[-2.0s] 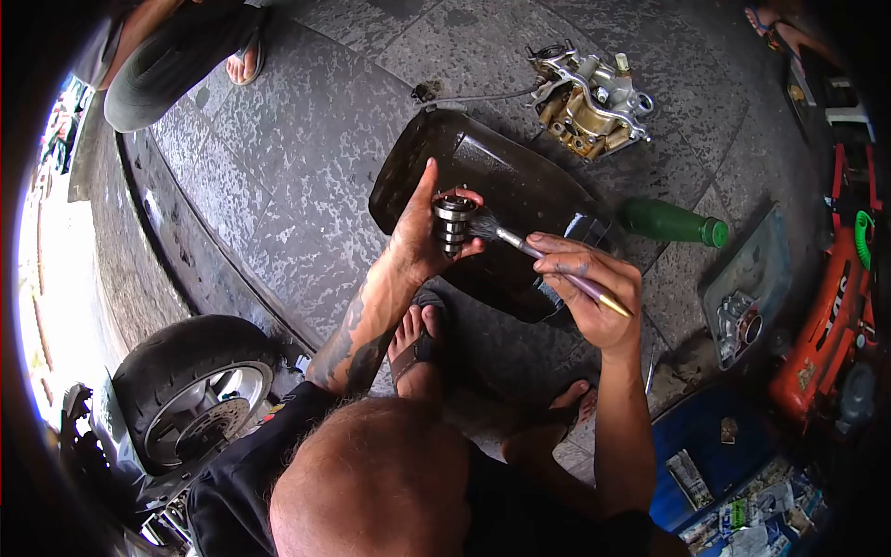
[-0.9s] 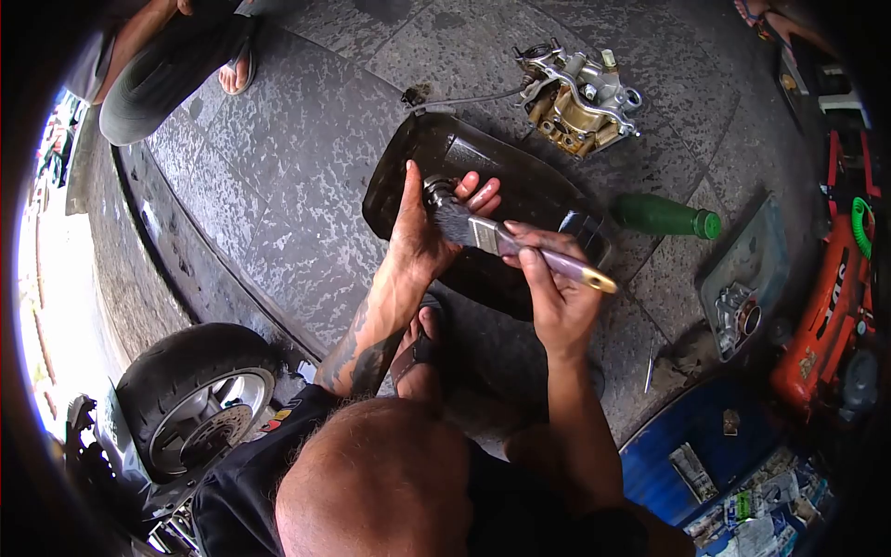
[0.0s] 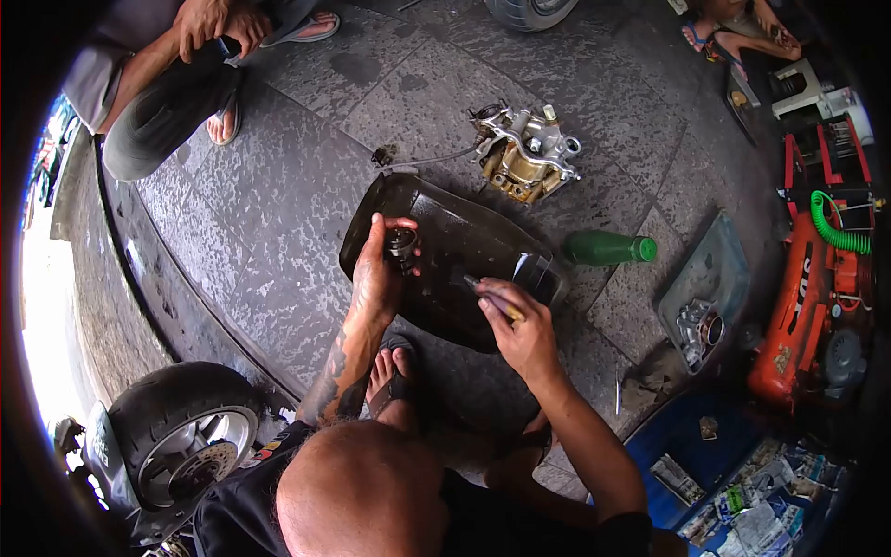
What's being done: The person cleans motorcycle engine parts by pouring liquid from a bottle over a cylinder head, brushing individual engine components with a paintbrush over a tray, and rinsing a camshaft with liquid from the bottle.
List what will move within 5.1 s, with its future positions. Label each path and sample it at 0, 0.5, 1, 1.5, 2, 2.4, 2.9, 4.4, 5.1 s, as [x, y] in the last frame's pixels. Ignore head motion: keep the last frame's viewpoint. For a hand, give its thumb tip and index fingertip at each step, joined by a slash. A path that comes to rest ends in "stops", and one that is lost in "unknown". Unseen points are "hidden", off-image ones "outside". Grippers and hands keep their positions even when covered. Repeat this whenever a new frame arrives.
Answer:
steel camshaft: [402, 246] [413, 258] [421, 252] [422, 249] [410, 214] [412, 256] [415, 273] [438, 257] [444, 269]
purple-handled paintbrush: [493, 297] [510, 273] [482, 259] [493, 257] [479, 285] [494, 337] stops
green plastic bottle: [607, 248] [607, 248] [607, 248] [607, 248] [607, 248] [607, 248] [607, 248] [495, 309] [560, 339]
left hand: [371, 215]/[413, 225] [366, 216]/[427, 246] [393, 204]/[436, 232] [394, 208]/[444, 226] [376, 163]/[429, 186] [387, 216]/[428, 235] [389, 232]/[425, 248] [409, 226]/[440, 238] [415, 241]/[455, 244]
right hand: [488, 296]/[486, 289] [514, 263]/[508, 258] [499, 254]/[492, 250] [517, 253]/[508, 247] [485, 290]/[482, 282] [527, 389]/[513, 365] [572, 275]/[602, 246] [621, 397]/[576, 248] [700, 365]/[625, 319]

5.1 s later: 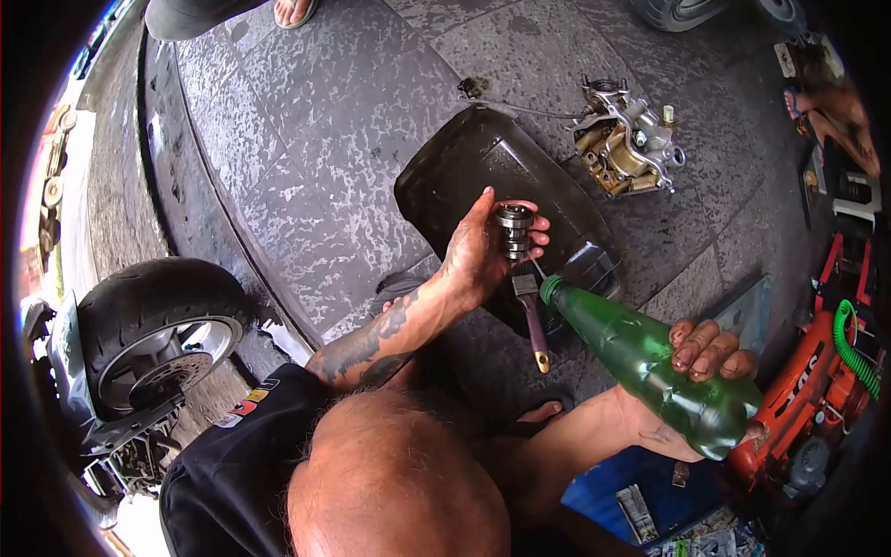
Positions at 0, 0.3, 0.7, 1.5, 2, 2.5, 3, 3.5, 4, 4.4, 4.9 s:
steel camshaft: [515, 233] [521, 234] [515, 239] [515, 255] [517, 256] [509, 241] [520, 236] [508, 236] [507, 236] [509, 232] [519, 238]
green plastic bottle: [657, 369] [662, 368] [661, 375] [668, 374] [652, 370] [653, 364] [658, 357] [648, 352] [649, 354] [644, 361] [652, 373]
left hand: [493, 191]/[536, 209] [502, 199]/[541, 215] [493, 178]/[531, 226] [498, 186]/[540, 230] [496, 185]/[538, 250] [477, 173]/[533, 235] [499, 193]/[536, 214] [488, 188]/[543, 229] [488, 189]/[537, 226] [508, 186]/[551, 221] [518, 188]/[561, 225]
right hand: [762, 438]/[729, 373] [767, 436]/[739, 377] [775, 432]/[741, 389] [789, 426]/[751, 391] [781, 426]/[734, 384] [774, 426]/[730, 375] [763, 433]/[731, 367] [758, 435]/[727, 353] [762, 438]/[728, 359] [762, 433]/[719, 369] [773, 439]/[735, 386]

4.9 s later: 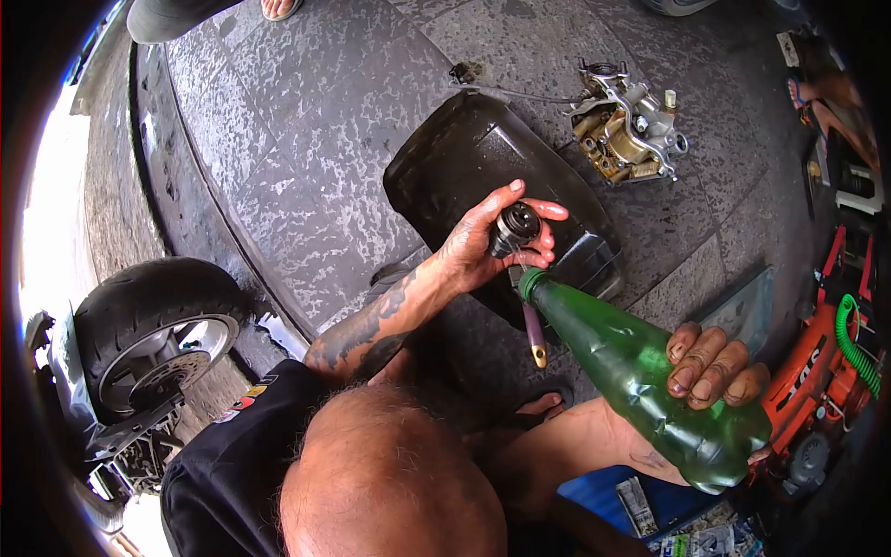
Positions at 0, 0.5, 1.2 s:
green plastic bottle: [651, 380] [647, 367] [655, 357]
left hand: [512, 176]/[558, 214] [504, 173]/[552, 194] [514, 190]/[530, 191]
right hand: [774, 450]/[739, 396] [763, 442]/[726, 380] [753, 452]/[730, 368]

